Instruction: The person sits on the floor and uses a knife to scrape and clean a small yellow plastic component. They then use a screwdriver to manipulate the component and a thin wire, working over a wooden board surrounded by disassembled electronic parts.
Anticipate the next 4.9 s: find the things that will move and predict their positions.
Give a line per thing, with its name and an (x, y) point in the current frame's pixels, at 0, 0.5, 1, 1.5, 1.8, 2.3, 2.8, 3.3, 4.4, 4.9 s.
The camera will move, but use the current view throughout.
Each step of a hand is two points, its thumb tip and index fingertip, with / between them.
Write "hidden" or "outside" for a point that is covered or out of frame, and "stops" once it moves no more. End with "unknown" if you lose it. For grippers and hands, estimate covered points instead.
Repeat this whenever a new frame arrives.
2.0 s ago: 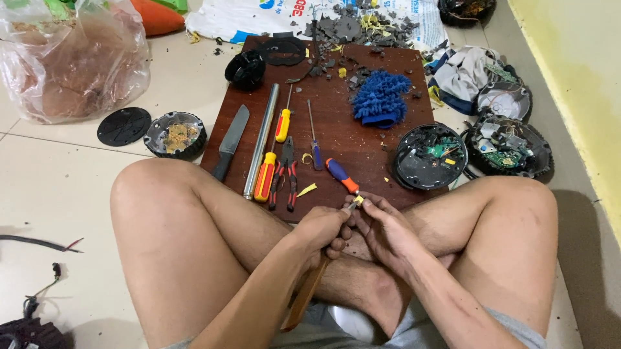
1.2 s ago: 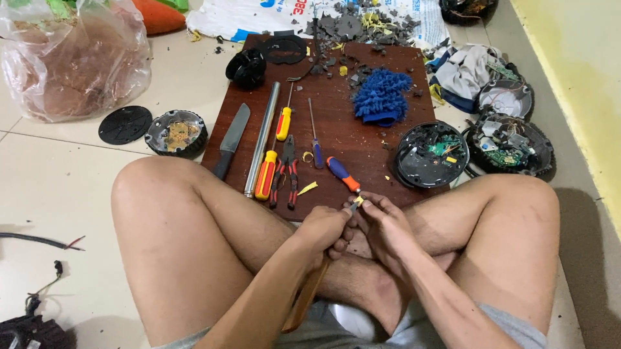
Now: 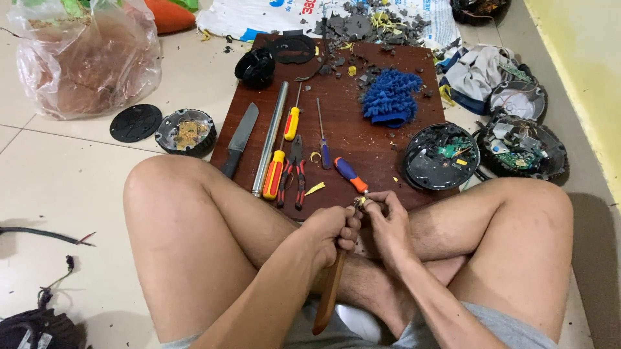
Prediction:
wooden-handled knife: (339, 265) (343, 270) (341, 262) (319, 256) (310, 248) (316, 248) (318, 249) (317, 237) (322, 247) (326, 247)
left hand: (351, 210)/(360, 216) (356, 209)/(366, 222) (351, 202)/(362, 214) (350, 216)/(354, 214) (360, 210)/(361, 202) (357, 206)/(362, 198) (354, 204)/(360, 199) (354, 203)/(354, 202) (359, 206)/(353, 216) (357, 206)/(356, 216)

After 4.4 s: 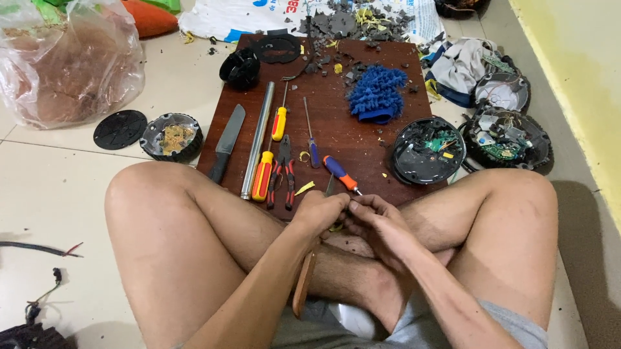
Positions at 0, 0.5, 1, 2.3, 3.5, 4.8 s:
wooden-handled knife: (312, 247) (317, 247) (322, 246) (315, 253) (319, 257) (318, 259)
short yellow tape strip: hidden hidden (347, 203) (326, 184) stops
left hand: (347, 205)/(343, 214) (346, 204)/(345, 215) (344, 203)/(344, 206) (324, 186)/(332, 202) (354, 212)/(357, 227) (355, 212)/(359, 229)
right hand: (349, 204)/(348, 201) (354, 205)/(350, 203) (355, 195)/(351, 199) (365, 200)/(362, 189) (360, 200)/(359, 199) (359, 204)/(355, 202)

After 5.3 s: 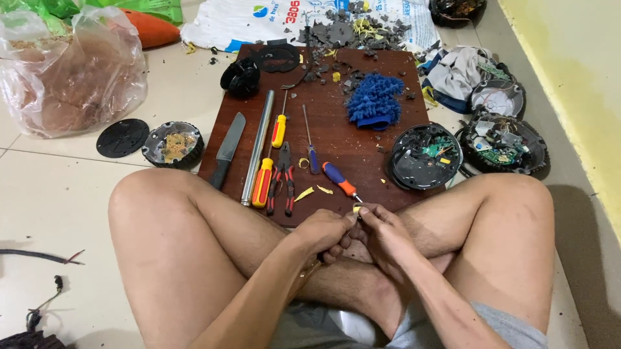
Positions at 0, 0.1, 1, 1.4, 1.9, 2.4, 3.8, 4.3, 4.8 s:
left hand: (355, 220)/(356, 236) (355, 218)/(357, 235) (356, 218)/(356, 239) (355, 218)/(356, 240) (347, 217)/(353, 231) (354, 224)/(358, 238) (355, 220)/(358, 236) (345, 216)/(345, 225) (355, 220)/(359, 239)

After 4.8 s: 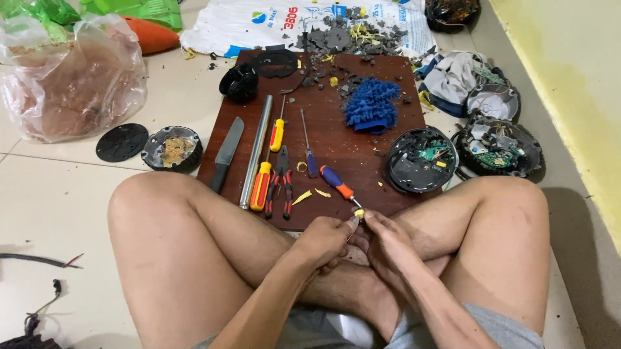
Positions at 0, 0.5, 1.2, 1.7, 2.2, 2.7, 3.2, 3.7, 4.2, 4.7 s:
wooden-handled knife: (317, 270) (318, 271) (315, 272) (319, 272) (320, 271) (320, 271) (337, 282) (330, 287) (342, 273) (349, 287)
small yellow component: (359, 213) (360, 214) (357, 218) (358, 216) (359, 214) (357, 214) (353, 216) (367, 220) (375, 224) (385, 229)
left hand: (353, 224)/(356, 243) (352, 223)/(356, 238) (346, 224)/(343, 230) (350, 229)/(355, 244) (353, 228)/(354, 244) (354, 229)/(353, 245) (348, 224)/(349, 243) (339, 231)/(345, 241) (347, 212)/(349, 222) (371, 235)/(376, 246)
right hand: (364, 214)/(356, 212) (364, 213)/(355, 209) (362, 215)/(354, 209) (362, 215)/(354, 211) (361, 213)/(354, 209) (361, 215)/(353, 212) (361, 216)/(352, 214) (373, 217)/(367, 212) (353, 231)/(354, 228) (392, 229)/(378, 216)

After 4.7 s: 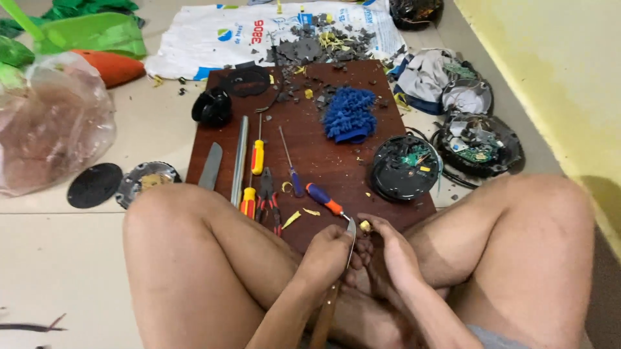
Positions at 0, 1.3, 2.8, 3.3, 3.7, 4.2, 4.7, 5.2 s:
wooden-handled knife: (334, 288) (317, 281) stops
right hand: (371, 225)/(357, 214) (363, 216)/(363, 216) stops

